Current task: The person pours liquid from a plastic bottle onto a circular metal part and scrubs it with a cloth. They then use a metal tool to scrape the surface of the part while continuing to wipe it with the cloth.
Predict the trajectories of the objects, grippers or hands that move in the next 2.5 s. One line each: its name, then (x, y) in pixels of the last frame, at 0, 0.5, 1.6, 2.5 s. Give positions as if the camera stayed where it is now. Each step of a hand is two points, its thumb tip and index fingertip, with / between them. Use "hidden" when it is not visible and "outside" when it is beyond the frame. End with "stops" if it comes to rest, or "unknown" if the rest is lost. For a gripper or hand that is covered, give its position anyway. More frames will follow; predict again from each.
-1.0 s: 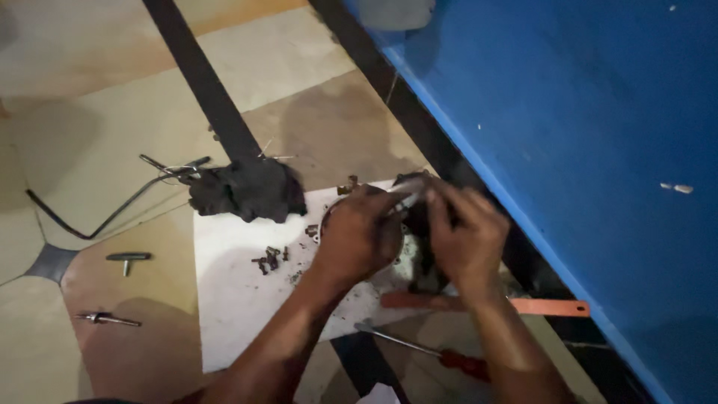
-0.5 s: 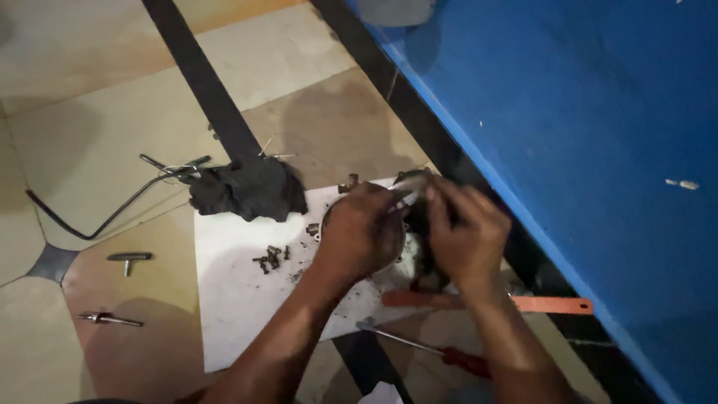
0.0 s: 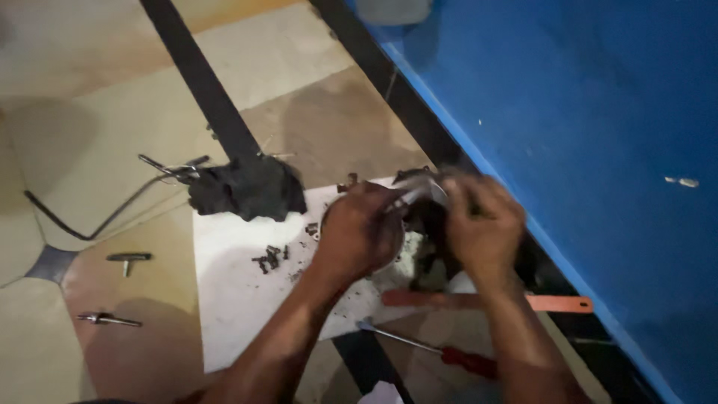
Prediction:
circular metal cover: (413, 196) (444, 217) (413, 203) (424, 217)
small dark scrubbing cloth: (449, 180) (489, 178) (438, 184) hidden
left hand: (394, 215)/(404, 196) (435, 235)/(440, 212) (399, 219)/(411, 197) (416, 237)/(432, 218)
right hand: (450, 182)/(451, 175) (503, 174)/(493, 176) (432, 184)/(435, 176) (438, 187)/(445, 185)

